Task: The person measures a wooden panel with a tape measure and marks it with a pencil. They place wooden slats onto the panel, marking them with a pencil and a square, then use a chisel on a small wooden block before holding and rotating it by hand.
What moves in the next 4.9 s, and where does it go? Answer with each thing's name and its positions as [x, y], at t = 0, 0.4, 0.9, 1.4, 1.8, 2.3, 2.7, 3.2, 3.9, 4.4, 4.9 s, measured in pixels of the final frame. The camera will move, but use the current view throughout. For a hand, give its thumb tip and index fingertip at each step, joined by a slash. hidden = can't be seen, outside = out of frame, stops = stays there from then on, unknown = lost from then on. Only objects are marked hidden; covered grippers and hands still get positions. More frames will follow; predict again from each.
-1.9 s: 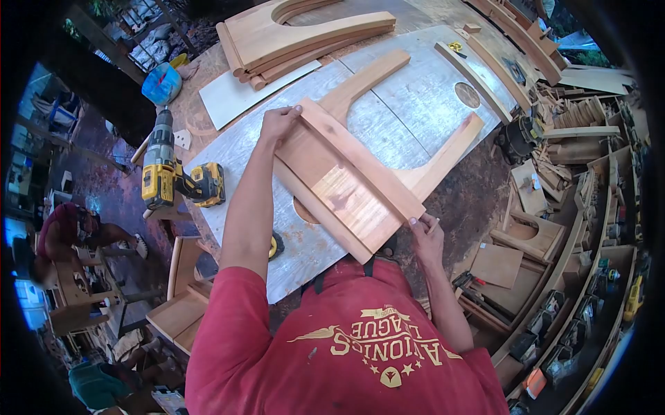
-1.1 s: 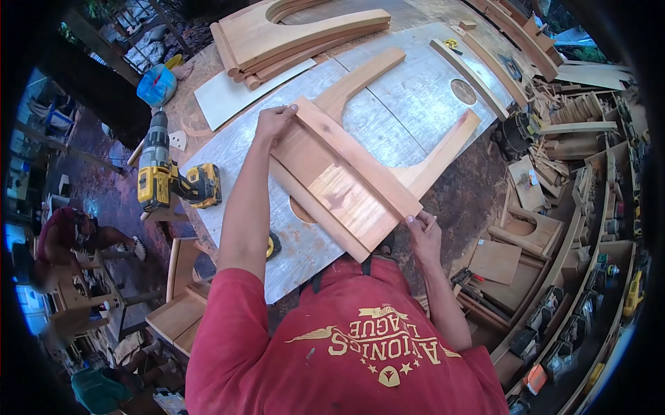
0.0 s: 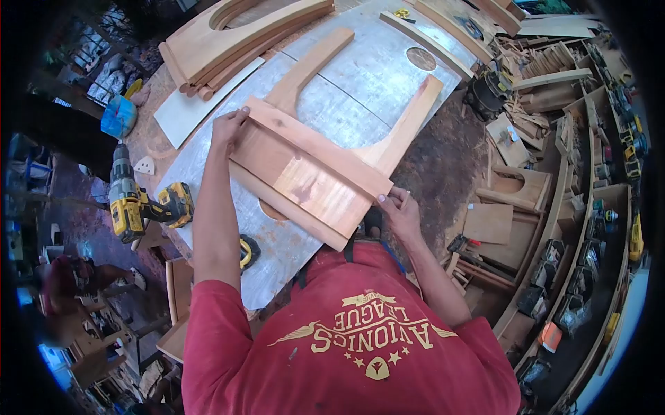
straight wooden slat: [318, 146] [319, 145] [320, 143] [315, 151] [307, 160] stops
pencil: [403, 193] [403, 195] [404, 193] [431, 118] [307, 86] [334, 110] [332, 101] [359, 129] [365, 135] [429, 166] [415, 133]
left hand: [248, 107]/[245, 113] [249, 108]/[246, 112] [249, 110]/[242, 113] [308, 142]/[278, 116] [314, 147]/[283, 125] [314, 147]/[285, 132] [315, 147]/[286, 131] [312, 147]/[286, 131] [312, 146]/[287, 132] [315, 146]/[284, 129] [315, 145]/[292, 130]
right hand: [380, 198]/[385, 189] [380, 198]/[385, 190] [383, 197]/[387, 187] [437, 105]/[424, 109] [301, 85]/[295, 82] [332, 114]/[326, 115] [334, 103]/[325, 103] [364, 130]/[357, 128] [368, 138]/[360, 135] [434, 167]/[431, 165] [414, 143]/[414, 138]

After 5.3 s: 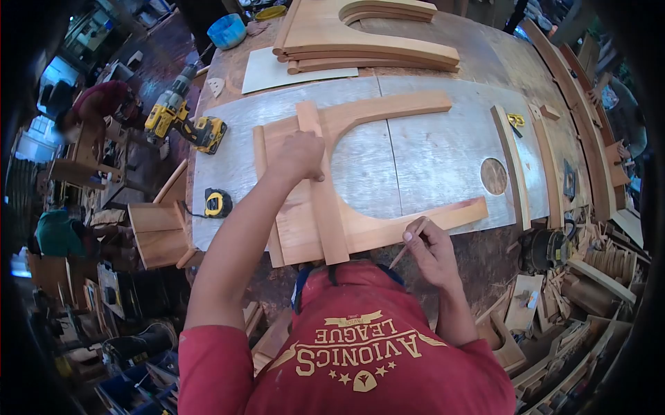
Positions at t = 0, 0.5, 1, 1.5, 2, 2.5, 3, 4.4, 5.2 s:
straight wooden slat: [322, 184] [319, 179] [419, 163] [484, 150] stops
pencil: [408, 244] hidden hidden hidden hidden hidden hidden [369, 197] [360, 191]
yellow combination square: [515, 121] [515, 121] [515, 121] [515, 121] [515, 121] [518, 126] [524, 136] [340, 300] [361, 268]
left hand: [319, 180]/[310, 152] [307, 189]/[295, 164] [236, 268]/[233, 256] [271, 265]/[263, 258] [332, 296]/[318, 296] [350, 299]/[336, 297] [317, 314]/[307, 311] [322, 309]/[330, 308] [347, 275]/[355, 277]
right hand: [406, 234]/[407, 238] [309, 224]/[339, 202] [414, 203]/[434, 193] [496, 183]/[502, 166] [522, 158]/[527, 162] [518, 161]/[521, 160] [528, 174]/[530, 174] [371, 149]/[350, 186] [355, 192]/[353, 192]

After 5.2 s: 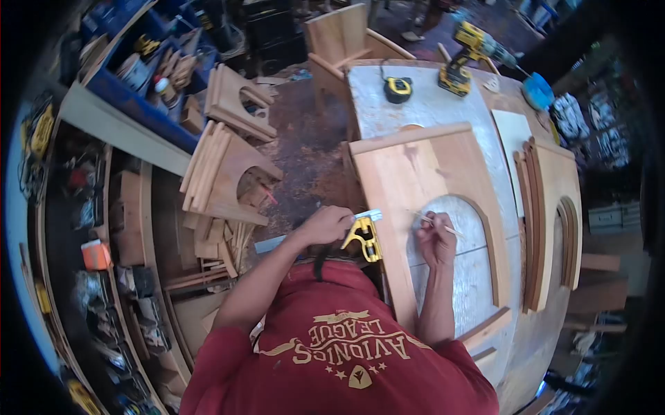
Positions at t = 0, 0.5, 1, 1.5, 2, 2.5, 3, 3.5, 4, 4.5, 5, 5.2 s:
straight wooden slat: [480, 330] [480, 330] [480, 330] [480, 330] [480, 330] [480, 330] [480, 330] [480, 330] [458, 348] [484, 355] [413, 218] [403, 211]
pencil: [439, 224] [431, 210] [422, 207] [419, 209] [417, 206] [467, 255] [398, 279] [449, 267] [437, 255] [425, 243] [412, 230] [401, 214]
yellow combination square: [361, 232] [362, 232] [362, 234] [363, 235] [362, 235] [302, 246] [399, 191] [474, 272] [470, 263] stops
left hand: [354, 218]/[349, 228] [355, 216]/[349, 225] [354, 218]/[351, 225] [354, 217]/[350, 225] [354, 218]/[349, 227] [285, 235]/[288, 246] [375, 206]/[386, 212] [427, 283]/[432, 270] [366, 247]/[369, 237] [338, 213]/[342, 206] [329, 161]/[333, 152] [339, 153]/[341, 149]
right hand: [438, 220]/[437, 218] [405, 208]/[410, 208] [395, 216]/[402, 212] [394, 214]/[400, 213] [394, 213]/[399, 213] [463, 246]/[456, 255] [376, 287]/[392, 266] [445, 314]/[453, 313] [469, 334]/[477, 343] [474, 351]/[478, 363] [396, 243]/[428, 226] [386, 232]/[417, 210]

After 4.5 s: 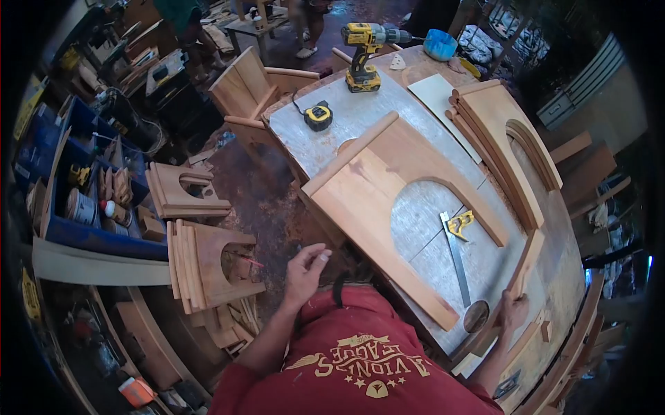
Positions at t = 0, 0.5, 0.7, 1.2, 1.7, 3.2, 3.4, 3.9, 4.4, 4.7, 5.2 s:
straight wooden slat: [515, 290] [363, 213] [350, 211] [366, 221] [357, 216] [349, 216] stops
pencil: [410, 237] [393, 233] [376, 226] [380, 233] stops
left hand: [324, 254]/[324, 246] [293, 214]/[292, 204] [297, 202]/[297, 198] [319, 189]/[309, 187] [305, 203]/[305, 194] stops
right hand: [505, 293]/[515, 300] [386, 252]/[404, 223] [372, 247]/[388, 215] [384, 247]/[390, 228] [388, 249]/[386, 230] [389, 252]/[388, 230] [389, 252]/[388, 231] [389, 252]/[388, 230] [390, 254]/[391, 236] stops

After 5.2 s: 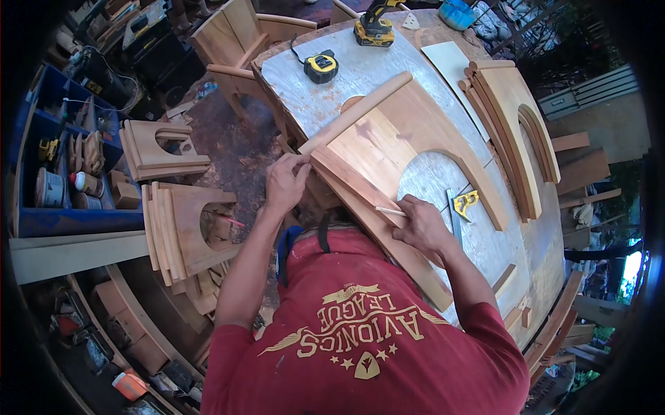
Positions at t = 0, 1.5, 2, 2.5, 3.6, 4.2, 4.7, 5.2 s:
left hand: [306, 165]/[306, 159] [354, 162]/[344, 126] [307, 170]/[308, 158] stops

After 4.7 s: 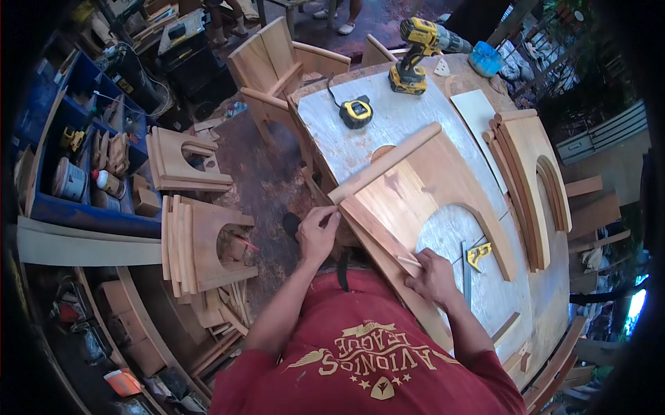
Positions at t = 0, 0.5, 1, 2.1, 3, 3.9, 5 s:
straight wooden slat: [389, 244] [390, 244] [388, 243] [402, 255] [402, 258] [409, 264] [408, 264]
pencil: [408, 260] [409, 261] [409, 262] [409, 262] [346, 256] [355, 268] [380, 283]
left hand: [336, 214]/[334, 208] [335, 211]/[335, 207] [334, 214]/[334, 207] [388, 238]/[391, 208] [391, 244]/[397, 216] [383, 234]/[391, 209] [390, 240]/[393, 217]
right hand: [408, 281]/[411, 257] [408, 281]/[411, 257] [407, 281]/[411, 258] [412, 278]/[420, 254] [344, 247]/[346, 243] [350, 261]/[352, 251] [376, 268]/[377, 262]

